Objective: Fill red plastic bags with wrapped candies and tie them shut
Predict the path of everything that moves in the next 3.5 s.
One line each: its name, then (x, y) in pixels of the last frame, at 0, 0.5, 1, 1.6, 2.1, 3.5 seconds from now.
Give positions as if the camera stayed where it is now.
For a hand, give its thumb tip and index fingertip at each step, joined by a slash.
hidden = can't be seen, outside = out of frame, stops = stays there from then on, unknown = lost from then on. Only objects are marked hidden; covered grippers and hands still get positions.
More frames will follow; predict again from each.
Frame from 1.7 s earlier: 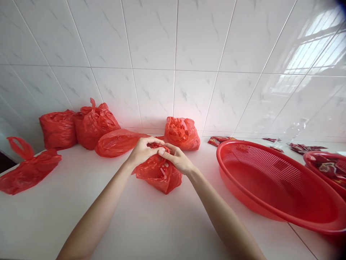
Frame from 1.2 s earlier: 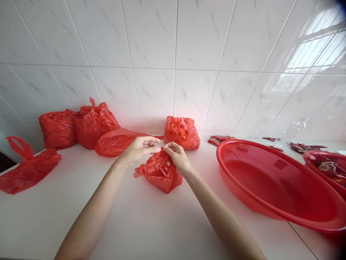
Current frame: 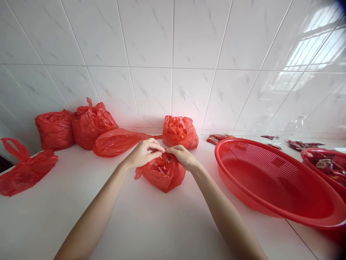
left hand: (164, 154)/(166, 152) (165, 154)/(165, 156) (165, 150)/(166, 151) (158, 146)/(158, 143) (156, 152)/(156, 151) (159, 167)/(158, 165)
right hand: (165, 150)/(168, 159) (167, 151)/(166, 154) (165, 159)/(171, 160) (165, 158)/(163, 159) (172, 179)/(172, 178) (170, 154)/(173, 156)

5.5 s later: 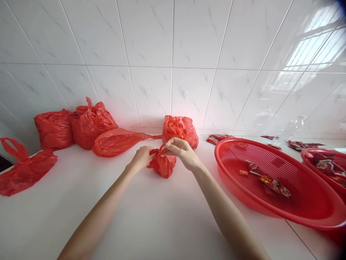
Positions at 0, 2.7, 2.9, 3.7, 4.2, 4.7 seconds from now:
red plastic bag with loop handles: hidden hidden (178, 129) (178, 134) (183, 133) (184, 140)
right hand: (166, 144)/(169, 148) (195, 137)/(191, 135) (189, 143)/(184, 134) (197, 128)/(191, 131) (201, 131)/(202, 132) (200, 141)/(198, 137)

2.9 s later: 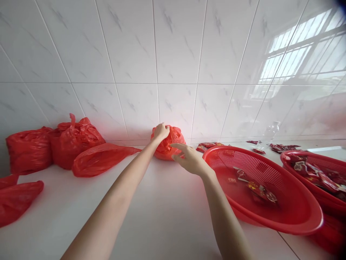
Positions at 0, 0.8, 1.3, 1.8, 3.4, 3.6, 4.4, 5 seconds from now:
red plastic bag with loop handles: (167, 141) (161, 148) (166, 147) (168, 153) (159, 177) (160, 182) (166, 178) (168, 189)
left hand: (169, 127)/(169, 129) (144, 134)/(147, 135) (143, 139)/(142, 136) (152, 158)/(158, 145) (130, 179)/(144, 158) (142, 173)/(152, 160) (149, 190)/(153, 186) (147, 200)/(154, 198)
right hand: (174, 156)/(169, 147) (176, 142)/(173, 145) (182, 144)/(184, 145) (184, 153)/(182, 150) (181, 192)/(172, 180) (175, 197)/(168, 182) (181, 185)/(180, 180) (183, 191)/(177, 186)

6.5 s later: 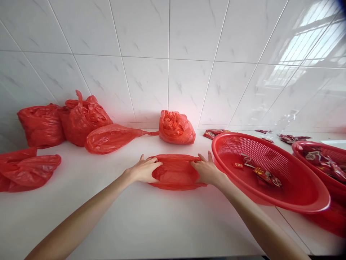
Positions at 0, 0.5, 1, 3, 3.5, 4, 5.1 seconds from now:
red plastic bag with loop handles: (175, 172) (174, 171) (174, 169) (178, 164) (178, 164) (178, 164) (172, 174)
handful of red wrapped candies: (263, 173) (263, 173) (263, 173) (248, 168) (242, 161) (245, 147) (172, 173)
left hand: (160, 182)/(163, 167) (164, 173)/(166, 169) (158, 180)/(166, 155) (183, 196)/(187, 200) (181, 194)/(185, 198) (179, 188)/(184, 188) (167, 175)/(171, 174)
right hand: (197, 181)/(190, 167) (189, 176)/(191, 176) (194, 179)/(190, 169) (228, 162)/(235, 155) (236, 162)/(233, 158) (239, 152)/(234, 144) (175, 160)/(173, 159)

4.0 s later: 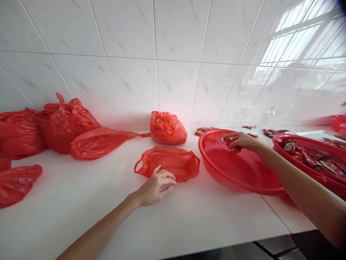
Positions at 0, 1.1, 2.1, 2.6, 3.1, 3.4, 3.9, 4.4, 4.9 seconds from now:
red plastic bag with loop handles: (169, 163) (164, 175) (165, 171) stops
handful of red wrapped candies: (232, 143) (165, 173) (169, 172) (168, 173) (168, 176) (168, 176) (168, 176) (168, 176) hidden
red candy packet with bride and groom print: hidden hidden (176, 164) (171, 162) (171, 165) (170, 168) (171, 164) (167, 164) (171, 170)
left hand: (172, 188)/(178, 187) (160, 176)/(165, 175) (175, 179)/(174, 163) (167, 164)/(166, 163) (164, 164)/(165, 162) (162, 161)/(164, 163) (157, 157)/(166, 168) (159, 163)/(161, 154) (167, 169)/(170, 165)
right hand: (227, 148)/(223, 141) (167, 160)/(165, 160) (177, 160)/(173, 159) (173, 170)/(171, 159) (173, 172)/(172, 162) (177, 162)/(175, 171) (181, 158)/(173, 163) (177, 170)/(177, 148) (177, 164)/(173, 164)

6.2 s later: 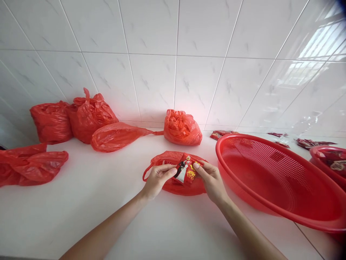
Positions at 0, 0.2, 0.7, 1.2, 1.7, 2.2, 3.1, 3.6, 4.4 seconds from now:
red plastic bag with loop handles: (178, 175) (178, 175) (178, 175) (178, 175) (178, 175) (178, 175) (181, 175) (181, 171) (179, 168)
handful of red wrapped candies: (181, 180) (181, 180) (181, 180) (181, 180) (181, 180) (181, 180) (181, 180) (181, 180) (172, 170)
red candy packet with bride and groom print: (185, 171) (187, 169) (184, 169) (179, 175) (183, 175) (180, 168) (193, 166) (183, 172) (182, 168)
left hand: (178, 170)/(183, 167) (179, 171)/(185, 170) (174, 168)/(179, 163) (173, 165)/(165, 176) (176, 168)/(177, 175) (174, 164)/(176, 170) (160, 168)/(164, 166) (156, 171)/(160, 148) (144, 153)/(156, 141)
right hand: (195, 165)/(188, 166) (196, 163)/(189, 163) (188, 174)/(182, 168) (185, 174)/(180, 174) (190, 167)/(193, 178) (187, 174)/(183, 169) (200, 165)/(195, 163) (194, 172)/(190, 157) (215, 151)/(214, 136)

